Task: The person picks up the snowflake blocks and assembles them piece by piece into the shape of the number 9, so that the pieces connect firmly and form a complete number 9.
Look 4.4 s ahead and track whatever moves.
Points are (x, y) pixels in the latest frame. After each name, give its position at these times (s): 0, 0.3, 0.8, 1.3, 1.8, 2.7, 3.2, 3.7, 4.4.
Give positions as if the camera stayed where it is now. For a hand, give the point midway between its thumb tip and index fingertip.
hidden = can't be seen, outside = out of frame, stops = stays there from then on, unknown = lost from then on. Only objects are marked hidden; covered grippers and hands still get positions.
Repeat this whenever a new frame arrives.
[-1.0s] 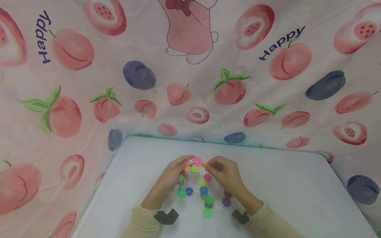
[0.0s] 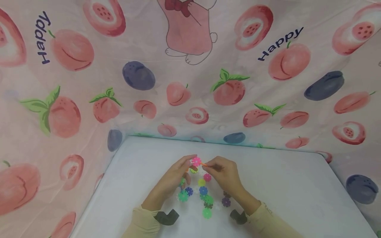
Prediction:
multicolored snowflake block chain: (185, 178) (185, 180) (184, 180) (184, 180) (184, 183) (185, 186) (184, 187) (182, 189) (181, 187)
orange snowflake block: (204, 165) (204, 166) (203, 165) (201, 165) (198, 166) (194, 166) (195, 170) stops
pink snowflake block: (207, 178) (207, 178) (207, 178) (207, 178) (207, 178) (207, 177) (206, 177) (203, 168) (203, 168)
left hand: (196, 159) (197, 160) (196, 160) (195, 162) (192, 164) (191, 167) stops
right hand: (205, 167) (205, 167) (204, 168) (202, 167) (203, 166) (208, 177) (207, 175) (206, 166) (205, 166)

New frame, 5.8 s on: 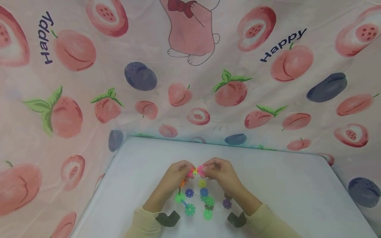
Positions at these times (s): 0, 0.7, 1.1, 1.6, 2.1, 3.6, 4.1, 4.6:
pink snowflake block: (201, 170) (199, 169) (196, 165) (193, 162) (192, 161) (191, 163) (192, 164) (192, 166)
yellow snowflake block: (203, 183) (203, 183) (203, 183) (203, 184) (203, 182) (199, 168) stops
left hand: (195, 168) (198, 170) (195, 166) (192, 163) stops
right hand: (203, 168) (203, 166) (204, 171) (203, 185) (202, 184) (202, 168) (201, 168) (200, 171)

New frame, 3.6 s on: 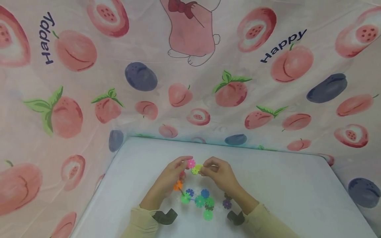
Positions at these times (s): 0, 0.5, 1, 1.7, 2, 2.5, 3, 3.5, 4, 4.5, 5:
multicolored snowflake block chain: (180, 186) (180, 187) (181, 190) (182, 191) (181, 191) (179, 190) (178, 190) (178, 191) stops
yellow snowflake block: (199, 168) (199, 167) (198, 169) (197, 169) (195, 167) (192, 165) (191, 164) (191, 164) (191, 164) (192, 166) (193, 167)
light blue snowflake block: (205, 193) (205, 193) (205, 193) (205, 193) (205, 193) (205, 193) (206, 192) (203, 181) (203, 168) stops
right hand: (202, 168) (201, 169) (200, 171) (200, 170) (204, 169) (204, 187) (205, 193) (206, 179) (206, 166) (203, 163) (202, 164)

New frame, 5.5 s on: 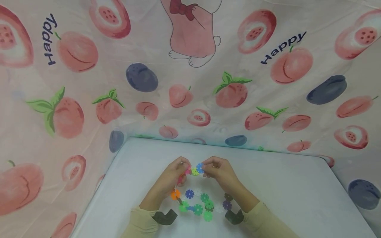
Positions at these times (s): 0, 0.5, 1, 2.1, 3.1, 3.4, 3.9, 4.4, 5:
light blue snowflake block: (200, 168) (200, 169) (200, 168) (198, 168) (191, 160) (191, 160) (191, 161) (192, 161) (194, 162)
white snowflake block: hidden hidden hidden hidden (199, 190) (199, 187) (200, 170) (199, 165) (201, 165)
left hand: (191, 165) (192, 165) (192, 165) (195, 167) (189, 158) (188, 157) (189, 158) (189, 158) (192, 159)
right hand: (202, 165) (202, 166) (202, 166) (202, 168) (198, 192) (199, 187) (202, 170) stops

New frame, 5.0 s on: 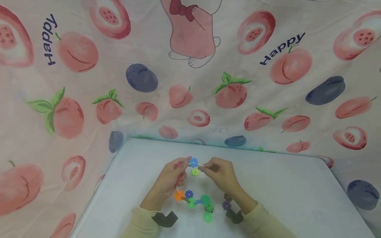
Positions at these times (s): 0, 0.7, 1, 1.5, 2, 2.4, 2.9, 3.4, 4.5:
pink snowflake block: hidden hidden (181, 175) (179, 175) (176, 175) (176, 175) (174, 172) (175, 175) (179, 179)
light blue snowflake block: (193, 163) (193, 163) (192, 164) (188, 164) (185, 163) (185, 163) (181, 159) (184, 164) (185, 165)
white snowflake block: (201, 165) (201, 165) (199, 165) (194, 165) (191, 163) (191, 164) (186, 157) (190, 162) (192, 165)
dark blue snowflake block: (189, 194) (189, 194) (189, 194) (189, 194) (189, 194) (189, 194) (194, 180) (199, 164) (197, 165)
left hand: (191, 159) (191, 160) (191, 162) (189, 162) (188, 160) (189, 161) (183, 156) (186, 160) (192, 164)
right hand: (202, 169) (201, 169) (201, 168) (199, 167) (192, 185) (187, 196) (195, 179) (201, 163) (201, 165)

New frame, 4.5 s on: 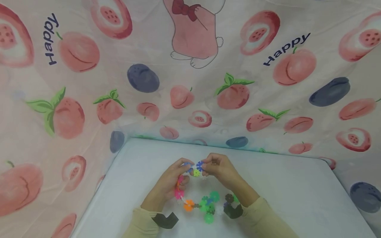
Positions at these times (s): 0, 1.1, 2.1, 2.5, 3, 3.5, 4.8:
pink snowflake block: (180, 180) (179, 189) (173, 186) (173, 186) (174, 187) (175, 189) (181, 192)
light blue snowflake block: (187, 166) (184, 175) (177, 172) (176, 172) (177, 172) (179, 174) (185, 178)
white snowflake block: (193, 166) (188, 170) (180, 166) (180, 166) (181, 166) (183, 168) (189, 172)
dark blue snowflake block: (199, 166) (194, 165) (185, 161) (185, 161) (186, 161) (188, 164) (194, 167)
green snowflake block: (210, 208) (210, 208) (210, 208) (211, 209) (210, 188) (210, 166) (201, 168)
left hand: (193, 165) (193, 166) (184, 162) (184, 162) (184, 162) (186, 164) (192, 168)
right hand: (203, 166) (204, 166) (209, 197) (205, 199) (212, 191) (212, 166) (202, 170)

